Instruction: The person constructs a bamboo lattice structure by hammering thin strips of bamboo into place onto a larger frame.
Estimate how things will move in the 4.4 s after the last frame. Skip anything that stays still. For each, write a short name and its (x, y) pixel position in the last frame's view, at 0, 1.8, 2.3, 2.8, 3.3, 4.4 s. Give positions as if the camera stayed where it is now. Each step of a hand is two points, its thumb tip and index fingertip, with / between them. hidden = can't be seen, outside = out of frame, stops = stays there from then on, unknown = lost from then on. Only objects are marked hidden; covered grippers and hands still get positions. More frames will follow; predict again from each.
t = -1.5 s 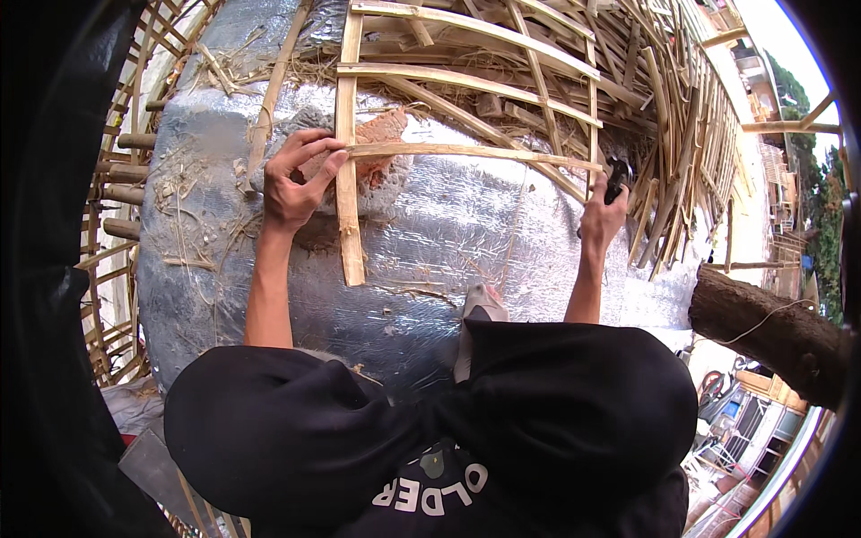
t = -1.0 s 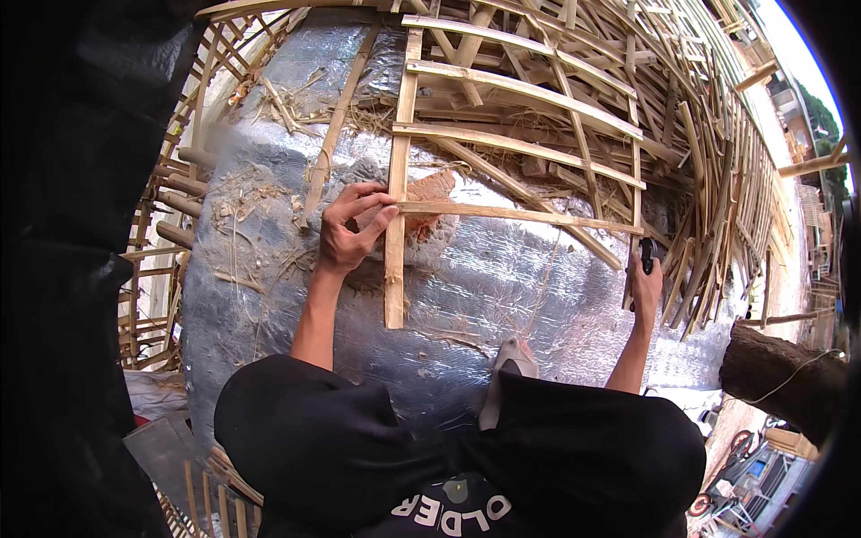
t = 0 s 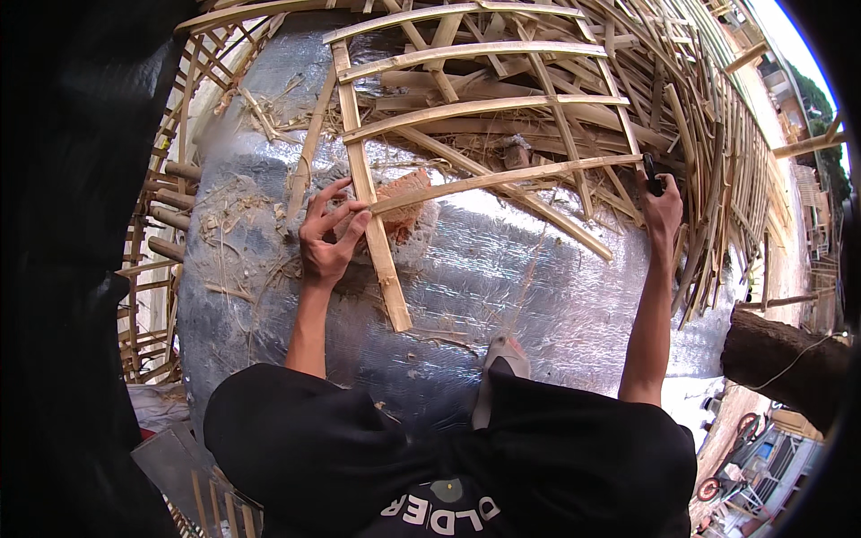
black claw hammer: (652, 178) (435, 215) (412, 217) (427, 206) (412, 220) (415, 211)
bamboo lattice frame: (491, 118) (456, 134) (452, 141) stops
right hand: (640, 172)/(656, 184) (422, 238)/(437, 219) (410, 242)/(412, 214) (425, 232)/(429, 218) (408, 245)/(420, 236) (410, 232)/(420, 232)

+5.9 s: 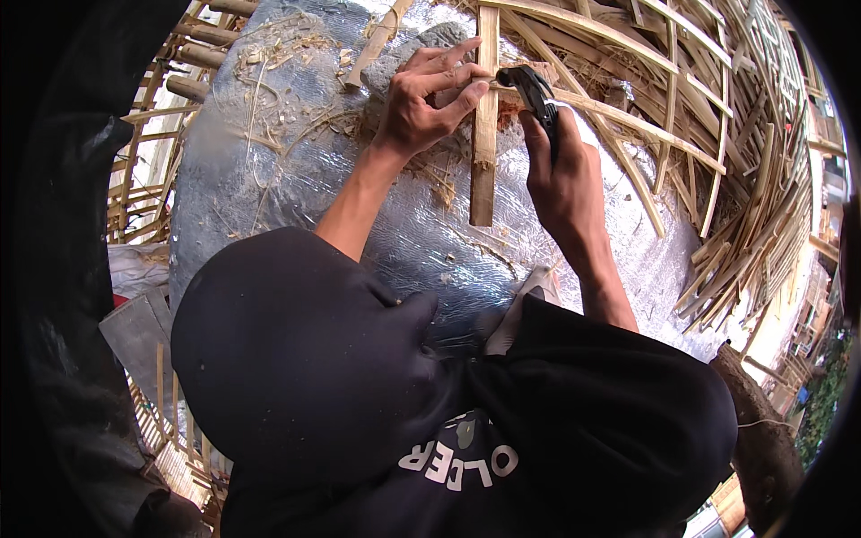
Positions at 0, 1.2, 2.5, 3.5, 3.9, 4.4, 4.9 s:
black claw hammer: (541, 105) (547, 104) (537, 104) (569, 110) (564, 103) stops
left hand: (480, 91)/(483, 78) (489, 90)/(492, 75) (482, 88)/(486, 73) (490, 111)/(482, 79) (476, 92)/(484, 79) (479, 88)/(485, 77) (485, 91)/(492, 80)
right hand: (528, 127)/(544, 133) (536, 126)/(544, 127) (524, 122)/(537, 133) (558, 127)/(549, 146) (555, 119)/(551, 141) (538, 129)/(546, 141) (540, 127)/(543, 132)

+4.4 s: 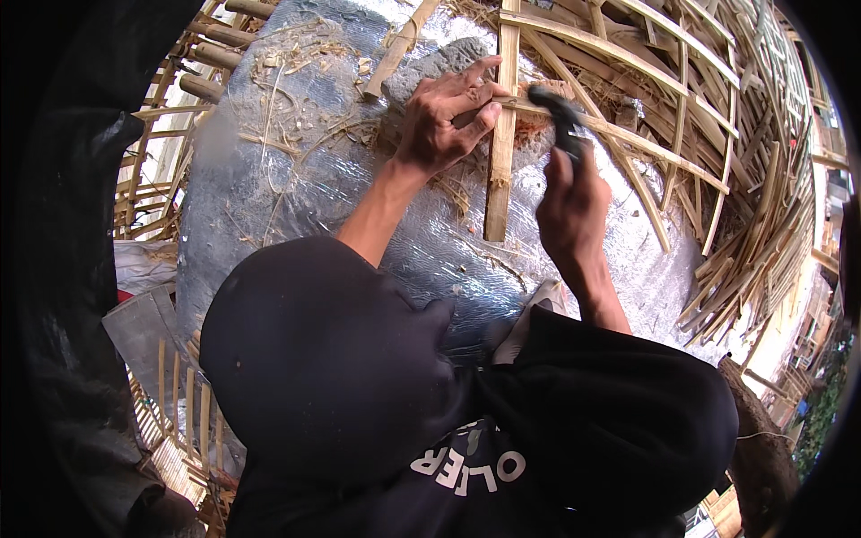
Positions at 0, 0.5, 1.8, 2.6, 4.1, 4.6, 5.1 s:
black claw hammer: (566, 129) (570, 126) (550, 126) (551, 123) (571, 147) (547, 130) (609, 126)
left hand: (494, 107)/(499, 96) (500, 110)/(506, 99) (513, 123)/(505, 92) (503, 132)/(496, 104) (497, 157)/(519, 52) (493, 155)/(513, 53) (505, 146)/(527, 49)
right hand: (551, 150)/(557, 162) (553, 149)/(555, 153) (542, 144)/(549, 147) (548, 139)/(553, 152) (567, 165)/(544, 172) (545, 152)/(556, 169) (578, 150)/(573, 165)

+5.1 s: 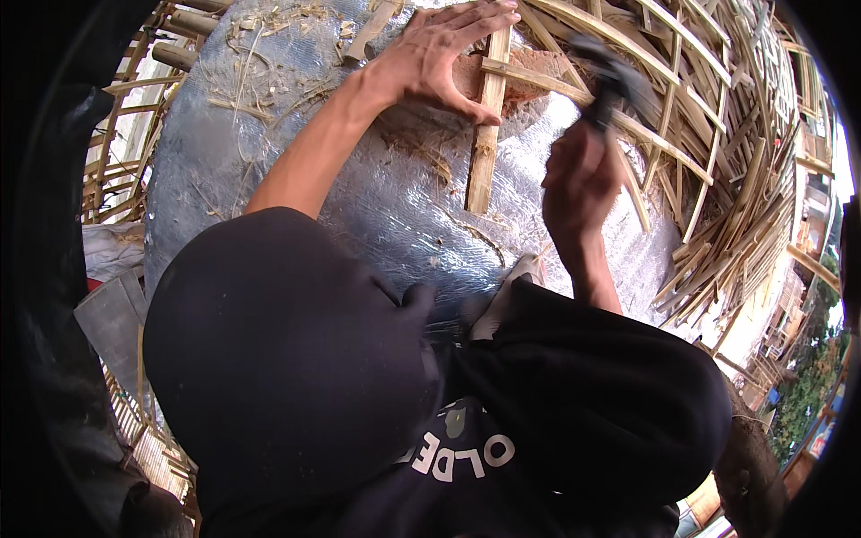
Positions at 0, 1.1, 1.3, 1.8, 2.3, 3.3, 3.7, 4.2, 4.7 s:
black claw hammer: (605, 100) (615, 98) (529, 96) (584, 161) (521, 153) (513, 162) (522, 160) (609, 205) (630, 245)
bamboo lattice frame: (622, 59) (622, 59) (622, 59) (622, 59) (632, 66) (626, 67) (635, 64) (609, 50) (593, 37)
left hand: (490, 115)/(522, 20) (488, 119)/(512, 23) (484, 119)/(510, 15) (448, 148)/(454, 52) (436, 114)/(441, 57) (479, 98)/(458, 50) (478, 80)/(470, 92) (434, 54)/(437, 49) (415, 49)/(430, 44)
right hand: (574, 119)/(564, 136) (573, 119)/(551, 131) (527, 109)/(536, 145) (581, 167)/(557, 198) (471, 172)/(485, 187) (468, 182)/(484, 191) (477, 182)/(484, 187) (586, 198)/(582, 207) (620, 231)/(610, 237)

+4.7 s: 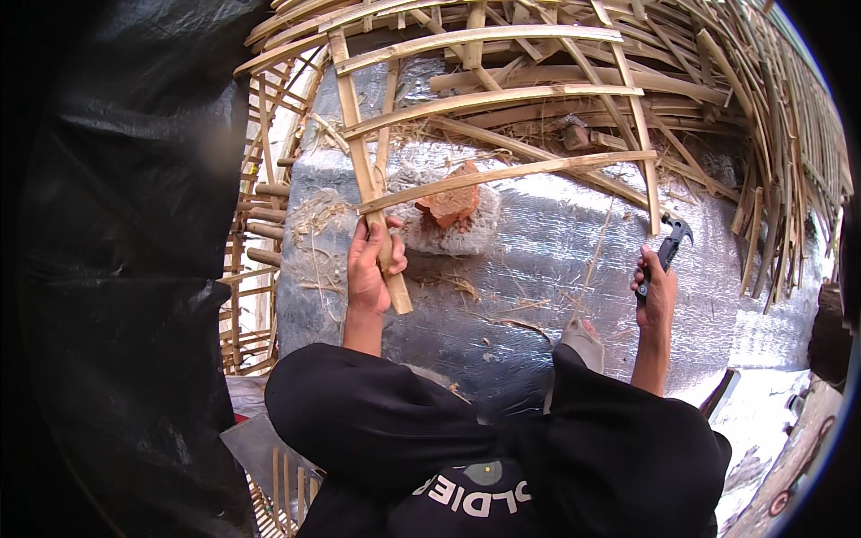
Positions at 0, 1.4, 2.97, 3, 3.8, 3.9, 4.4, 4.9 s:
black claw hammer: (665, 253) (503, 169) (506, 158) (498, 159) stops
bamboo lattice frame: (498, 108) (328, 204) (372, 212) (366, 213) (360, 206) stops
left hand: (373, 225)/(385, 213) (269, 352)/(280, 349) (321, 411)/(318, 414) (324, 421)/(322, 425) (337, 448)/(340, 452) (336, 446)/(339, 450) (330, 443)/(332, 446) (284, 384)/(287, 385)
right hand: (646, 247)/(643, 258) (463, 188)/(489, 197) (467, 177)/(489, 181) (465, 176)/(487, 182) (454, 190)/(484, 194) stops

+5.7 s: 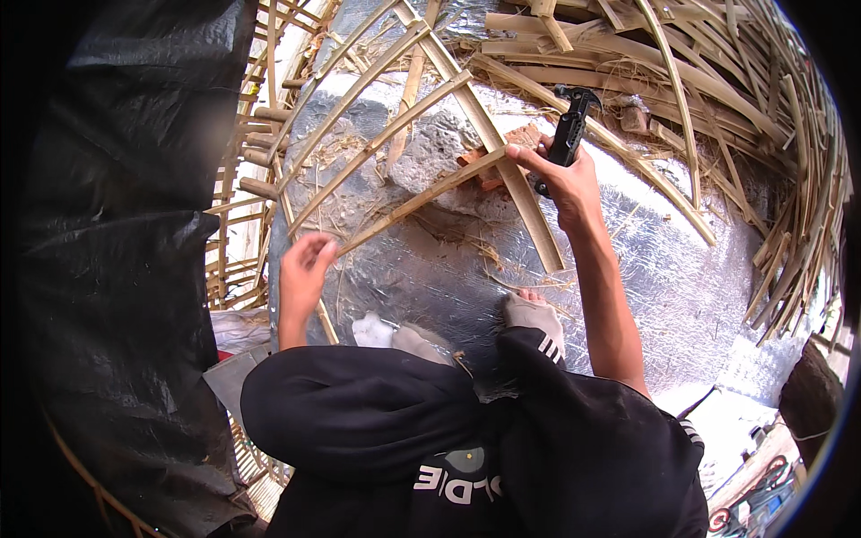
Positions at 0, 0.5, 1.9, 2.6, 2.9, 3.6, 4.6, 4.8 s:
bamboo lattice frame: (382, 145) (380, 147) (385, 144) (372, 152) (379, 146) (370, 153) (364, 133) (349, 115)
left hand: (334, 245)/(334, 239) (321, 383)/(320, 381) (313, 381)/(307, 376) (393, 194)/(393, 158) (370, 195)/(372, 191) (321, 205)/(322, 200) (290, 167)/(296, 159) (264, 139)/(271, 133)

